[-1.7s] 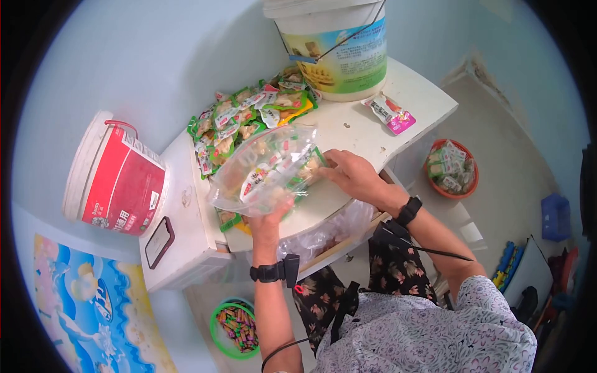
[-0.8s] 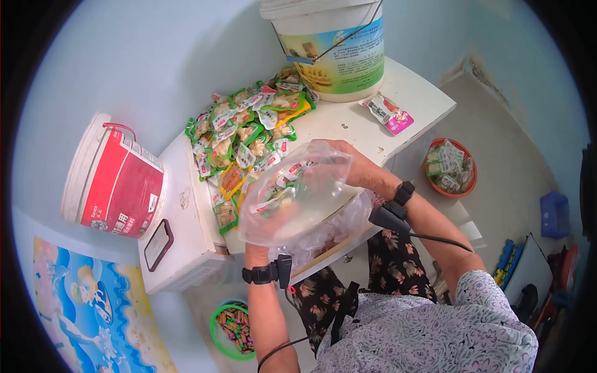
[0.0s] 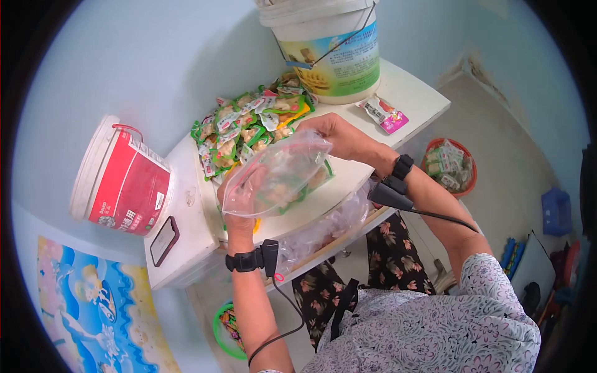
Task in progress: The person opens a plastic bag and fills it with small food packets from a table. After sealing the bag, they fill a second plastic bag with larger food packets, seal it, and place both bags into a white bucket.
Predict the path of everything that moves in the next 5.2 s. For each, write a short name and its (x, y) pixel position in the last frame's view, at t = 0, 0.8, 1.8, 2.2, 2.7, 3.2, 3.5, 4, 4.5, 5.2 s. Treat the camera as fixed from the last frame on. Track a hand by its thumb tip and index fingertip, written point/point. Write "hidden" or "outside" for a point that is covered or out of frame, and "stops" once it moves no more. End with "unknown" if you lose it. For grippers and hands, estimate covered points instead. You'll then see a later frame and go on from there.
clear zip bag of green snack packets: (280, 175) (261, 157) (262, 159) (261, 159) (235, 158) (254, 181) (264, 178) (269, 175) (272, 179) (278, 168)
left hand: (260, 172)/(258, 166) (206, 158)/(223, 149) (275, 192)/(245, 152) (277, 183)/(266, 163) (245, 189)/(252, 166) (271, 213)/(270, 181) (282, 200)/(265, 179) (288, 183)/(271, 164) (287, 191)/(275, 170) (282, 180)/(275, 170)
right hand: (300, 150)/(292, 144) (285, 107)/(283, 119) (291, 137)/(285, 144) (308, 179)/(298, 153) (273, 170)/(281, 141) (270, 180)/(269, 146) (296, 174)/(280, 137) (312, 171)/(305, 149) (311, 174)/(306, 154) (309, 152)/(309, 148)

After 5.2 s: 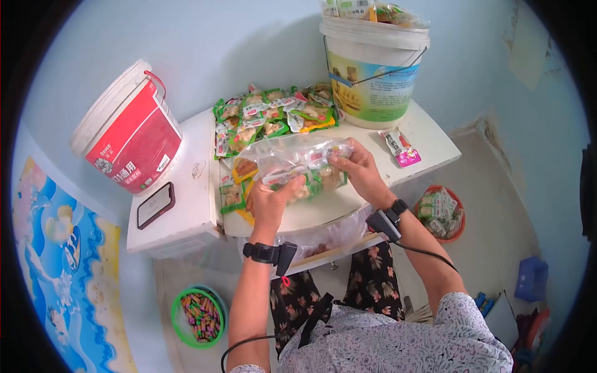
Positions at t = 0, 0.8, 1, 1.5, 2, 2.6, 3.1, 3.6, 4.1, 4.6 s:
clear zip bag of green snack packets: (300, 168) (304, 165) (307, 166) (320, 179) (317, 179) (312, 161) (334, 108) outside outside (376, 1)
left hand: (302, 180)/(297, 169) (283, 160)/(281, 153) (284, 161)/(261, 141) (307, 177)/(303, 143) (304, 189)/(295, 156) (306, 181)/(296, 165) (320, 128)/(308, 112) outside outside outside
right hand: (333, 161)/(334, 158) (332, 142)/(336, 142) (336, 143)/(341, 137) (345, 153)/(338, 152) (349, 161)/(340, 159) (342, 170)/(337, 155) (365, 126)/(366, 104) outside outside outside

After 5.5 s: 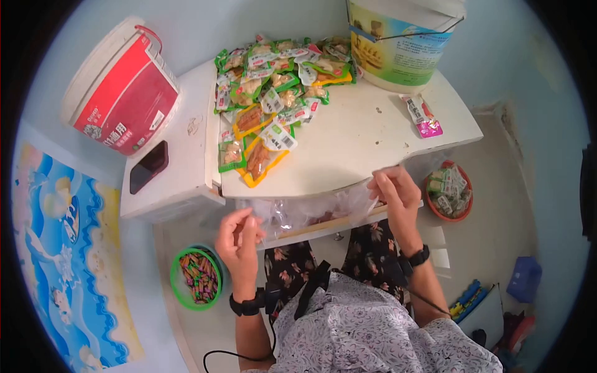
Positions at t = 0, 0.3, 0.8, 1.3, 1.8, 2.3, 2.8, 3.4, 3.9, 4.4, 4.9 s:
clear zip bag with red seal line: (312, 205) (314, 211) (315, 211) (302, 212) (317, 209) (342, 196) (338, 201) (309, 234) (324, 211) (320, 192) (278, 187)
left hand: (249, 218)/(248, 209) (268, 241)/(266, 232) (278, 242)/(278, 234) (282, 241)/(280, 232) (311, 223)/(311, 201) (304, 212)/(303, 201) (275, 210)/(279, 200) (294, 233)/(286, 197) (269, 212)/(263, 204) (264, 193)/(274, 192) (305, 198)/(301, 189)
right hand: (379, 174)/(372, 173) (382, 217)/(368, 206) (370, 213)/(364, 206) (333, 208)/(331, 204) (324, 211)/(322, 206) (397, 169)/(396, 169) (394, 169)/(390, 169) (360, 221)/(358, 207) (376, 178)/(373, 188) (373, 166)/(369, 176) (315, 177)/(316, 176)

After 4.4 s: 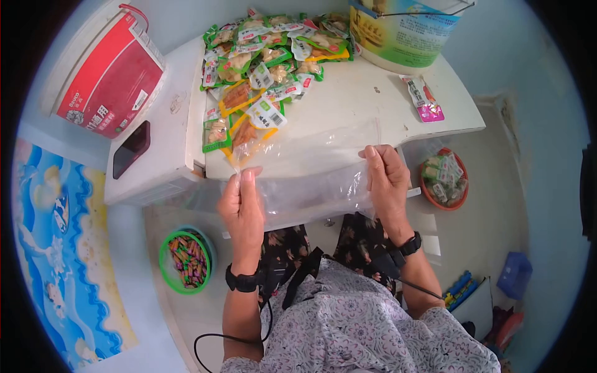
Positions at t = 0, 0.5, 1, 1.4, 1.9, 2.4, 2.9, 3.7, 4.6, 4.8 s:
clear zip bag with red seal line: (310, 175) (263, 169) (264, 176) (262, 184) (241, 195) (250, 196) (233, 200) (251, 147) (278, 148) (273, 152)
yellow-edged food packet: (254, 131) (254, 131) (254, 131) (254, 131) (254, 131) (254, 131) (252, 132) (373, 108) (357, 138) (343, 157)
left hand: (248, 175)/(259, 174) (293, 181)/(288, 171) (284, 183)/(283, 179) (268, 188)/(275, 184) (264, 194)/(264, 193) (247, 193)/(251, 192) (229, 210)/(234, 203) (303, 170)/(296, 124) (327, 176)/(323, 119) (319, 172)/(317, 121)
right hand: (370, 148)/(364, 159) (304, 158)/(306, 157) (292, 182)/(288, 171) (297, 170)/(297, 169) (275, 179)/(273, 180) (288, 166)/(286, 171) (273, 122)/(286, 105) (398, 115)/(398, 114) (380, 149)/(387, 130) (367, 176)/(365, 136)

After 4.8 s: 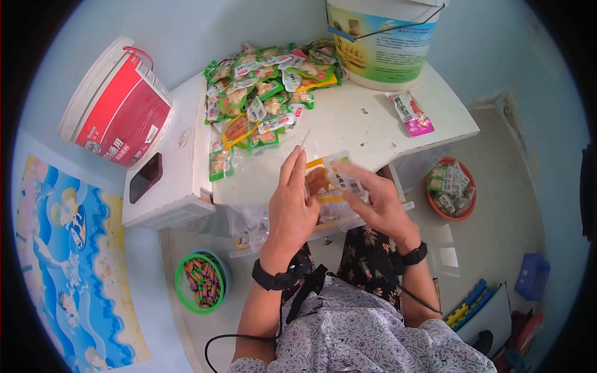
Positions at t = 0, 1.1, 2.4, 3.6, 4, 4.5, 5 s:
clear zip bag with red seal line: (266, 179) (276, 171) (257, 181) (249, 177) (269, 178) (273, 177) (282, 172)
yellow-edged food packet: (331, 179) (353, 174) (262, 181) (255, 185) (258, 187) stops
yellow-edged food packet: (242, 124) (242, 124) (242, 124) (292, 119) (360, 157) (364, 157) (374, 158)
left hand: (309, 195)/(301, 149) (322, 203)/(325, 146) (307, 195)/(304, 142) (295, 202)/(282, 153) (302, 202)/(286, 152) (305, 203)/(292, 152) (314, 199)/(310, 143)
right hand: (351, 195)/(344, 159) (367, 166)/(369, 159) (298, 164)/(294, 161) (324, 101)/(320, 98) (396, 160)/(398, 146) (380, 165)/(391, 154) (388, 163)/(387, 156)

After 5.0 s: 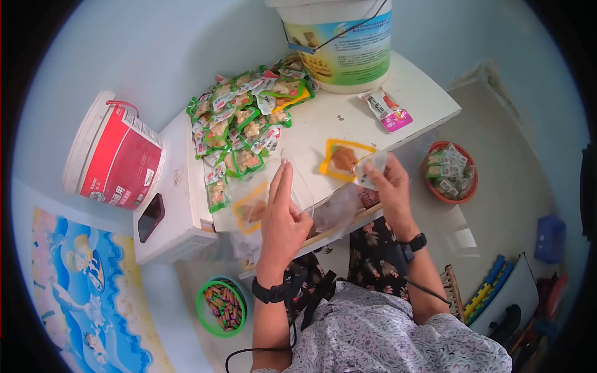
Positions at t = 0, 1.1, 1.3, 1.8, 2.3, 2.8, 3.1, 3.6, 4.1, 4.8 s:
clear zip bag with red seal line: (266, 194) (279, 192) (285, 188) (286, 187) (289, 184) (295, 183) (296, 178) (296, 181) (295, 206) (295, 206)
yellow-edged food packet: (252, 208) (265, 211) (266, 212) (288, 203) (290, 200) (286, 201) (290, 199) (288, 200) (285, 210) (275, 211)
yellow-edged food packet: (353, 163) (290, 176) (280, 177) (274, 174) (277, 174) (284, 168) (283, 169) (291, 170) (292, 172) (296, 175)
yellow-edged food packet: (287, 101) (287, 101) (287, 101) (287, 101) (287, 101) (287, 101) (288, 100) (276, 96) (282, 160) (381, 150)
left hand: (301, 214)/(286, 162) (322, 209)/(321, 155) (323, 211)/(324, 153) (287, 217)/(271, 188) (290, 211)/(273, 191) (268, 149)/(257, 135) (269, 107)/(254, 99) (260, 95)/(248, 86) (273, 125)/(261, 89) (309, 174)/(288, 160)
right hand: (366, 165)/(366, 158) (316, 174)/(312, 167) (305, 180)/(303, 171) (300, 159)/(301, 153) (306, 158)/(308, 158) (331, 139)/(338, 145) (331, 141)/(338, 145) (332, 141)/(339, 144) (340, 129)/(338, 135) (406, 148)/(405, 152)

